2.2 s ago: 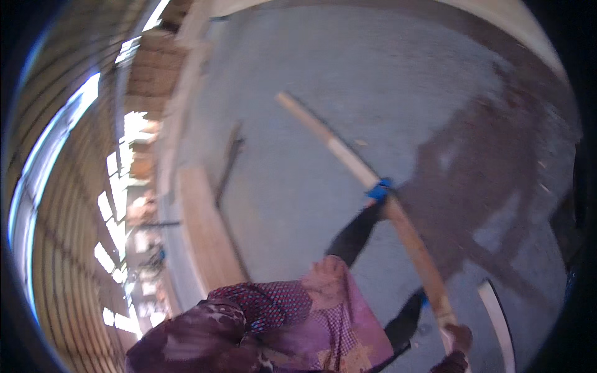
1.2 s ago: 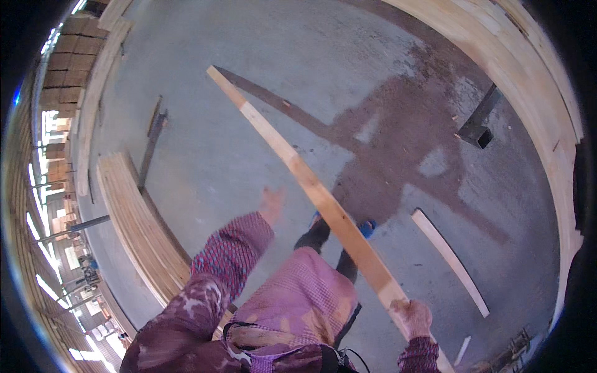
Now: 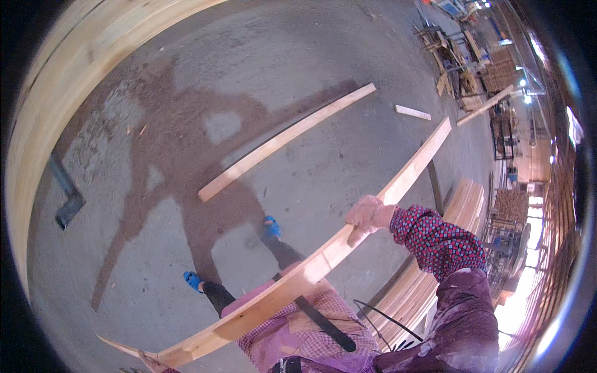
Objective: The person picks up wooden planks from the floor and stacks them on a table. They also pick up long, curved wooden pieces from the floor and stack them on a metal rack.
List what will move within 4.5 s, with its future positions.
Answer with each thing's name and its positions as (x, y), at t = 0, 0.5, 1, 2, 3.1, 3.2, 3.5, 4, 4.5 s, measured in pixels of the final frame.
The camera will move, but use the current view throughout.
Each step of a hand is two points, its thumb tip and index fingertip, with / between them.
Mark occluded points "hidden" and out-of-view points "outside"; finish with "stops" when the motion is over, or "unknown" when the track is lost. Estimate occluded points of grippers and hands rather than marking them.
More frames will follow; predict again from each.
long finger-jointed wooden plank: (322, 261) (345, 165) (317, 151) (315, 137) (348, 118) (350, 114) (370, 53) outside (429, 22)
short finger-jointed plank section: (140, 354) (166, 296) (246, 186) (275, 150) (316, 141) (319, 136) (351, 69) outside (438, 27)
pale medium-length wooden plank: (285, 136) (285, 136) (285, 136) (285, 136) (341, 114) (342, 109) (362, 41) outside (430, 18)
left hand: (144, 352)/(137, 351) (162, 294)/(170, 295) (257, 175)/(265, 171) (314, 139)/(305, 134) (286, 163)/(275, 150) (289, 161)/(277, 145) (329, 95)/(318, 73) (397, 41)/(391, 24) (441, 22)/(431, 15)
right hand: (355, 243)/(359, 225) (361, 163)/(365, 153) (306, 158)/(309, 155) (324, 142)/(312, 150) (318, 136)/(304, 138) (316, 134)/(304, 135) (353, 67)/(337, 66) (438, 18)/(431, 17) (439, 37)/(445, 41)

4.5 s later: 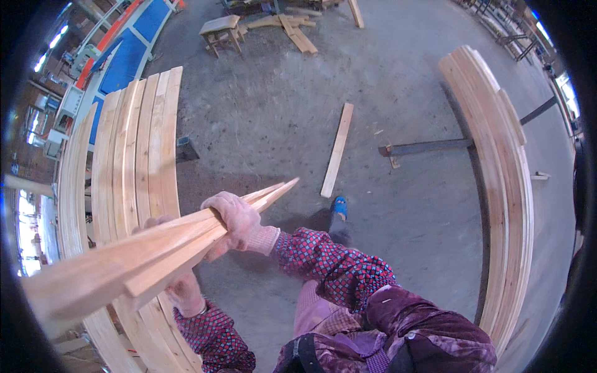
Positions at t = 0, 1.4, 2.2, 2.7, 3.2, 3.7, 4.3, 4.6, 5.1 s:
long finger-jointed wooden plank: (177, 235) (233, 209) (130, 114) (200, 6) outside outside outside outside outside
short finger-jointed plank section: (187, 256) (211, 213) (204, 136) (234, 43) outside outside outside outside outside
pale medium-length wooden plank: (168, 227) (223, 212) (185, 73) outside hidden hidden outside (278, 1) outside
short pale wooden offcut: (338, 149) (345, 149) (373, 117) (390, 68) (380, 23) outside outside outside outside
left hand: (173, 257)/(163, 237) (176, 220)/(161, 215) (216, 124)/(197, 135) (257, 38)/(234, 38) outside outside outside outside outside
right hand: (209, 251)/(207, 205) (331, 195)/(340, 197) (383, 118)/(378, 122) (407, 63)/(393, 67) (381, 25)/(382, 25) outside outside outside outside

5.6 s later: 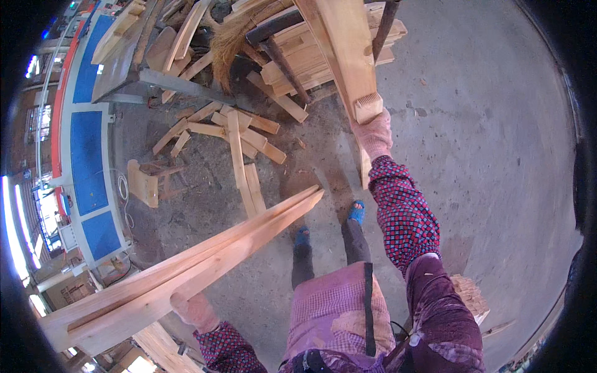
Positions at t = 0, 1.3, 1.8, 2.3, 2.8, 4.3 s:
long finger-jointed wooden plank: (191, 269) outside outside outside outside hidden
short finger-jointed plank section: (177, 289) (349, 25) outside (428, 20) (428, 20) hidden
pale medium-length wooden plank: (185, 257) hidden hidden outside outside hidden
short pale wooden offcut: (368, 117) (433, 199) (427, 192) (430, 199) (424, 180) hidden
wide finger-jointed wooden plank: (356, 65) (458, 176) (423, 145) (426, 151) (422, 121) hidden
left hand: (171, 290)/(164, 274) (446, 113)/(419, 67) (491, 124)/(473, 66) (421, 234)/(404, 199) (367, 266)/(352, 242) (328, 322)/(327, 321)
right hand: (354, 121)/(377, 111) (416, 191)/(436, 180) (417, 191)/(438, 182) (420, 203)/(441, 192) (417, 186)/(438, 180) (246, 256)/(244, 242)

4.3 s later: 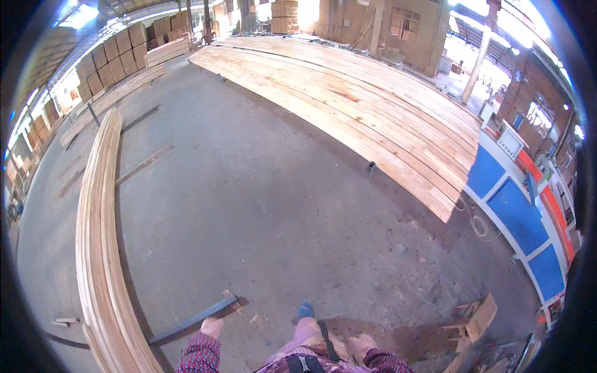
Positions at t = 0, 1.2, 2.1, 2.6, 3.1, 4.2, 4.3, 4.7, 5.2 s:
very long pale wooden board: (359, 149) (359, 149) (252, 119) (245, 105) (240, 111) (242, 105) (244, 105) (249, 85) (256, 85)
very long pale wooden board: (368, 140) (368, 140) (368, 140) (258, 132) (250, 117) (246, 113) (247, 114) (249, 96) hidden
very long pale wooden board: hidden (264, 98) (264, 98) (264, 98) (264, 98) (250, 97) (251, 98) (251, 95) hidden
very long pale wooden board: hidden hidden (274, 95) (274, 95) (274, 95) (274, 95) (274, 95) (267, 95) (256, 106)
left hand: (220, 324)/(221, 322) (209, 183)/(212, 183) (249, 106)/(250, 106) (250, 108)/(251, 110) (247, 94)/(249, 100) (249, 99)/(240, 100) (249, 98)/(239, 99) (250, 94)/(243, 89) (253, 99)/(251, 101)
right hand: (351, 340)/(358, 340) (280, 162)/(289, 162) (279, 125)/(281, 126) (271, 118)/(276, 113) (272, 112)/(276, 114) (261, 104)/(267, 108) (264, 106)/(270, 107) (276, 101)/(278, 98) (258, 104)/(261, 106)

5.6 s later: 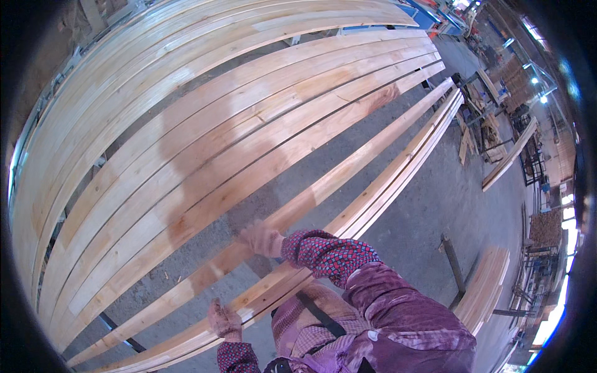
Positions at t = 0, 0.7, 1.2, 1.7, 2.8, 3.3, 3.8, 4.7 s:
very long pale wooden board: (289, 297) (293, 292) (310, 279) (293, 293) (307, 269) (314, 254) (322, 256) (313, 256)
very long pale wooden board: (278, 280) hidden hidden hidden hidden hidden (312, 240) (304, 240)
very long pale wooden board: (259, 233) (280, 269) (297, 251) hidden hidden hidden (311, 234) (304, 235)
very long pale wooden board: (233, 189) (249, 183) (276, 211) (279, 266) hidden hidden (303, 230) (296, 231)
very long pale wooden board: (219, 170) (219, 170) (219, 170) (226, 175) (275, 247) (276, 244) (299, 227) (294, 226)
left hand: (225, 305)/(216, 300) (233, 295)/(227, 294) (210, 279)/(190, 272) (230, 289)/(225, 290) (236, 283)/(219, 275) (239, 291)/(224, 281) (239, 291)/(226, 281) (233, 289)/(226, 280)
right hand: (253, 244)/(239, 239) (233, 226)/(223, 202) (258, 238)/(251, 228) (223, 210)/(215, 189) (264, 281)/(250, 258) (257, 263)/(253, 260) (356, 223)/(360, 220) (361, 216)/(380, 205)

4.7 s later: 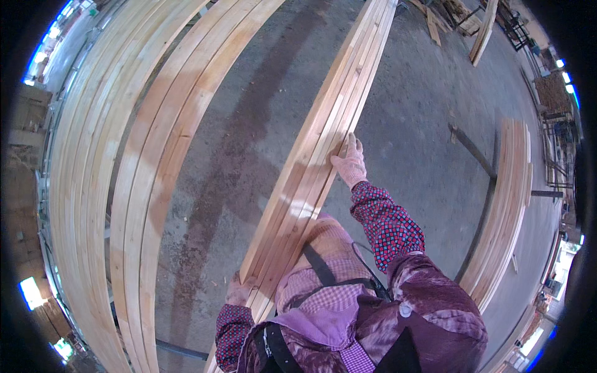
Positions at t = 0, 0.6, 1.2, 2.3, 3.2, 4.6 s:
very long pale wooden board: (315, 213) (320, 209) (324, 205) (259, 320) stops
very long pale wooden board: (309, 210) (314, 205) (318, 203) (254, 317) stops
very long pale wooden board: (302, 207) (308, 202) (311, 200) (249, 313) stops
very long pale wooden board: (296, 204) (301, 199) (304, 196) (244, 311) stops
very long pale wooden board: (290, 201) (295, 196) (297, 194) (239, 308) stops
very long pale wooden board: (285, 199) (289, 194) (291, 191) (235, 306) stops
very long pale wooden board: (279, 196) (282, 191) (284, 189) (230, 305) stops
very long pale wooden board: (175, 154) (175, 154) (175, 154) (182, 275) (223, 312) (220, 308)
very long pale wooden board: (156, 146) (156, 146) (156, 146) (156, 146) (156, 146) (223, 298)
very long pale wooden board: (138, 138) (138, 138) (138, 138) (138, 138) (138, 138) (126, 218)
left hand: (253, 279)/(247, 273) (257, 279)/(246, 273) (258, 280)/(245, 274) (218, 274)/(200, 278) (233, 277)/(241, 286) (213, 272)/(210, 275)
right hand: (335, 158)/(351, 136) (338, 159)/(331, 138) (318, 150)/(335, 137) (212, 205)/(205, 197) (251, 247)/(235, 240) (139, 189)/(128, 180)

